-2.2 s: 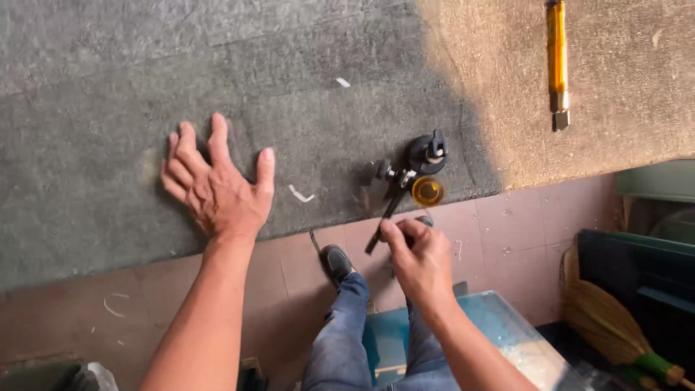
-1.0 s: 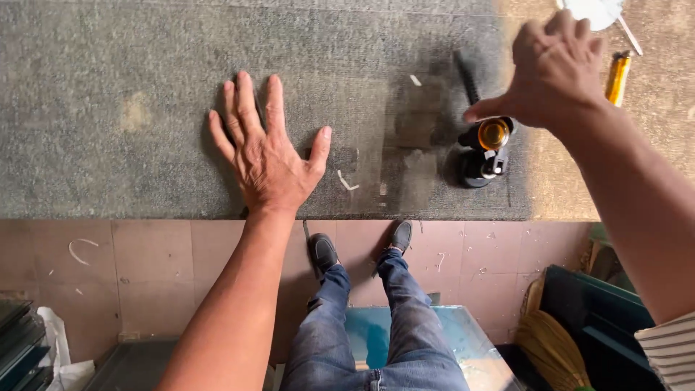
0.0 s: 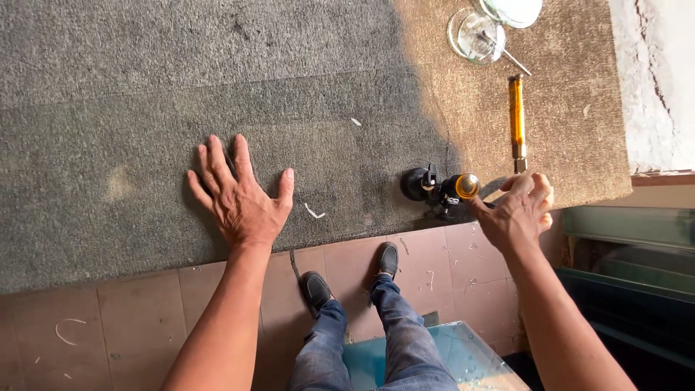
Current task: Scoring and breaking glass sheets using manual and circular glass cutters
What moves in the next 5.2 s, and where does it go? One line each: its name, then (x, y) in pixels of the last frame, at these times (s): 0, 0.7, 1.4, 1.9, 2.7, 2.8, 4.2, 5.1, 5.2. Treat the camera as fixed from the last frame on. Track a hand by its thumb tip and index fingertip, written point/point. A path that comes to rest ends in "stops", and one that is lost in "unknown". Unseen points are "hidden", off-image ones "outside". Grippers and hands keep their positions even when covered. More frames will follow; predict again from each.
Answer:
black circular glass cutter: (443, 191) (428, 180) (416, 191) (442, 169) outside stops
yellow-handled glass cutter: (518, 122) (518, 122) (518, 122) (526, 105) (527, 129) (501, 148) (467, 119) (467, 83) (462, 98)
left hand: (287, 173)/(238, 138) (351, 195)/(334, 152) (428, 195)/(420, 183) (434, 188)/(424, 173) (315, 22)/outside (306, 38)/outside (269, 132)/(221, 104) (271, 128)/(225, 98) (273, 128)/(226, 97)
right hand: (465, 189)/(507, 189) (414, 182)/(419, 161) (403, 198)/(414, 187) (496, 135)/(504, 140) (504, 135)/(492, 140) (490, 165)/(479, 174) (436, 106)/(430, 105) (439, 67)/(439, 73) (432, 82)/(434, 87)

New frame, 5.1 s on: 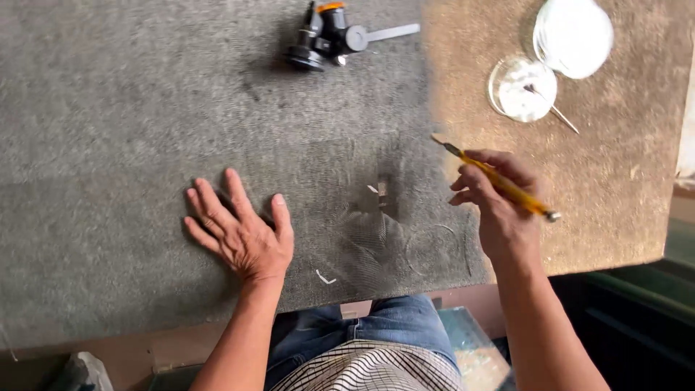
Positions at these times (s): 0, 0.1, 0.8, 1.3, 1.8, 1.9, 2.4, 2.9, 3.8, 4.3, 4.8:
yellow-handled glass cutter: (496, 178) (488, 193) (449, 173) (445, 173) (445, 179) (446, 184) (450, 209) (453, 220) (454, 232) (445, 263) (436, 298)
right hand: (467, 162)/(465, 161) (456, 174)/(458, 174) (410, 155)/(422, 165) (418, 153)/(426, 160) (419, 160)/(428, 167) (419, 167)/(428, 174) (423, 191)/(434, 201) (426, 200)/(437, 211) (427, 211)/(437, 226) (425, 239)/(439, 259) (420, 273)/(429, 292)

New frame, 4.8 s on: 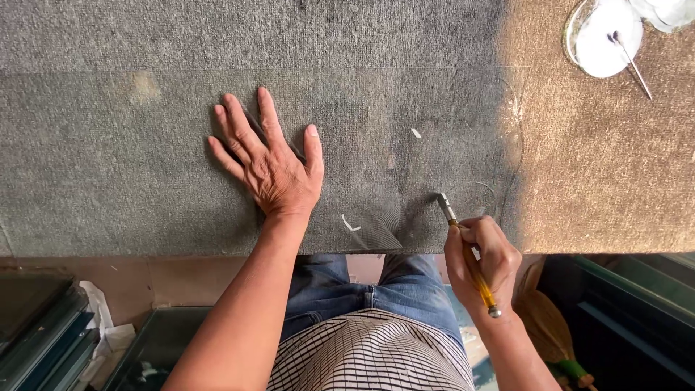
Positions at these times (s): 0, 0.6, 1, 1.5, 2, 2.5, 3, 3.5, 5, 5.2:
yellow-handled glass cutter: (469, 256) (482, 327) (515, 328) (449, 294) (448, 275) (477, 291) (507, 308) (625, 320) (644, 231) (638, 234)
long clear glass sheet: (252, 163) (252, 163) (276, 183) (360, 211) (312, 193) (279, 197) (271, 203) stops
clear glass piece with round disc: hidden hidden hidden hidden hidden (489, 245) (503, 252) (563, 254) (526, 204) (524, 203)
left hand: (310, 126)/(260, 91) (311, 127)/(259, 91) (390, 93)/(366, 89) (397, 212)/(362, 206) (371, 244)/(390, 258) (363, 238)/(379, 255) (413, 278)/(413, 281) (546, 266)/(535, 246) (508, 220)/(477, 212) (508, 215)/(477, 209)
right hand: (457, 228)/(464, 248) (470, 309)/(477, 325) (507, 320)/(501, 322) (426, 291)/(426, 296) (432, 256)/(426, 281) (461, 274)/(457, 296) (485, 289)/(495, 315) (582, 313)/(606, 337) (613, 222)/(621, 220) (608, 222)/(616, 226)

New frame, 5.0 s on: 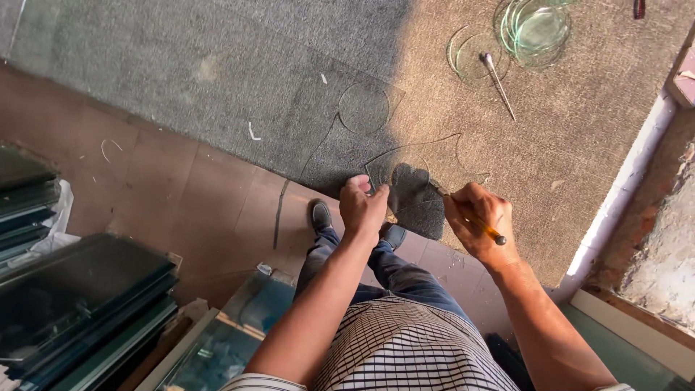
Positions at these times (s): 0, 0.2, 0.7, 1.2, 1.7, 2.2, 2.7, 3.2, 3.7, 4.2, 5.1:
yellow-handled glass cutter: (471, 215) (467, 218) (470, 243) (488, 194) (448, 197) (443, 199) (470, 202) (434, 173) (463, 223) (426, 187) (445, 340)
clear glass piece with round disc: (404, 185) (405, 186) (409, 176) (411, 193) (403, 203) (400, 203) (394, 213) (390, 227) (357, 217) (329, 201) (404, 200)
jagged glass offcut: hidden hidden hidden hidden hidden hidden hidden (418, 204) (420, 198) (407, 190) (443, 319)
left hand: (383, 189)/(366, 181) (386, 187)/(369, 181) (400, 182)/(377, 179) (393, 199)/(386, 202) (395, 211)/(395, 220) (395, 210)/(393, 219) (382, 215)/(380, 226) (379, 226)/(378, 230) (353, 214)/(351, 209) (337, 201)/(330, 196) (403, 214)/(398, 201)
right hand: (450, 202)/(456, 201) (448, 202)/(452, 206) (449, 233)/(455, 234) (466, 183)/(473, 185) (426, 189)/(433, 192) (423, 190)/(433, 196) (462, 188)/(459, 188) (415, 155)/(425, 155) (436, 224)/(452, 224) (404, 215)/(431, 188) (450, 314)/(447, 323)

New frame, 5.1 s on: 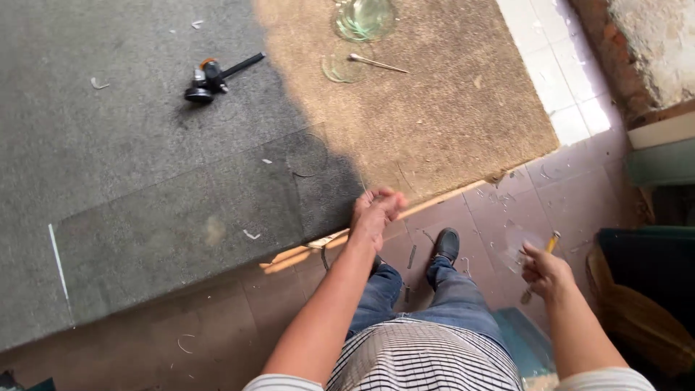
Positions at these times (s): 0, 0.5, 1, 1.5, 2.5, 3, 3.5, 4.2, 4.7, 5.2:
yellow-handled glass cutter: (541, 265) (531, 196) (461, 179) (456, 185) (530, 235) (531, 225) (543, 220) (557, 195) (576, 194) (573, 189)
clear glass piece with round disc: (391, 187) (399, 162) (401, 159) (401, 158) (418, 176) (475, 189) (485, 184) (495, 171) (505, 164) (537, 194)
curved glass offcut: hidden hidden hidden hidden hidden hidden hidden hidden (521, 144) (545, 208)
left hand: (399, 197)/(387, 191) (390, 175)/(376, 186) (381, 179)/(364, 179) (384, 180)/(361, 172) (411, 181)/(404, 185) (459, 189)/(457, 186) (471, 184)/(465, 182) (483, 166)/(471, 166) (498, 164)/(481, 163) (540, 190)/(529, 186)
right hand: (523, 241)/(528, 251) (520, 175)/(499, 188) (441, 172)/(447, 174) (441, 176)/(450, 180) (534, 245)/(528, 235) (538, 232)/(531, 240) (551, 221)/(545, 226) (568, 204)/(555, 205) (570, 182)/(550, 184) (555, 179)/(560, 195)

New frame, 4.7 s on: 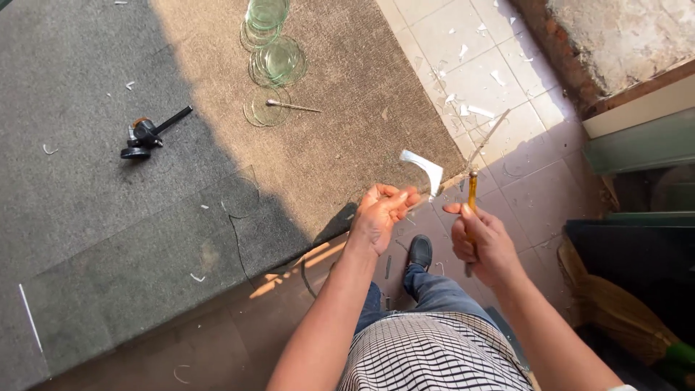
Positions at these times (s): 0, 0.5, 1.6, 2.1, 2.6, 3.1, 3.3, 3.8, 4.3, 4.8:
yellow-handled glass cutter: (471, 217) (471, 212) (427, 174) (422, 149) (521, 193) (331, 173) (302, 186) (233, 175) (258, 177) (272, 201)
long clear glass sheet: (139, 272) (139, 272) (139, 272) (139, 272) (139, 272) (139, 272) (139, 272) (139, 272) (122, 281) (123, 284)
clear glass piece with round disc: (417, 189) (434, 221) (378, 197) (339, 186) (318, 127) stops
curved glass offcut: (428, 169) (449, 232) hidden hidden hidden hidden hidden hidden hidden hidden
left hand: (409, 191)/(397, 190) (434, 218)/(428, 213) (365, 177)/(386, 180) (332, 178)/(333, 187) (271, 156)/(262, 146) (198, 295)/(177, 297) (208, 281)/(182, 282) (161, 219)/(133, 214) (169, 219)/(140, 214) (162, 204)/(151, 213)
right hand: (464, 207)/(450, 208) (454, 203)/(461, 218) (412, 177)/(414, 188) (413, 161)/(418, 171) (513, 144)/(514, 149) (314, 171)/(318, 187) (280, 195)/(286, 196) (221, 160)/(227, 181) (244, 161)/(249, 168) (251, 194)/(265, 196)

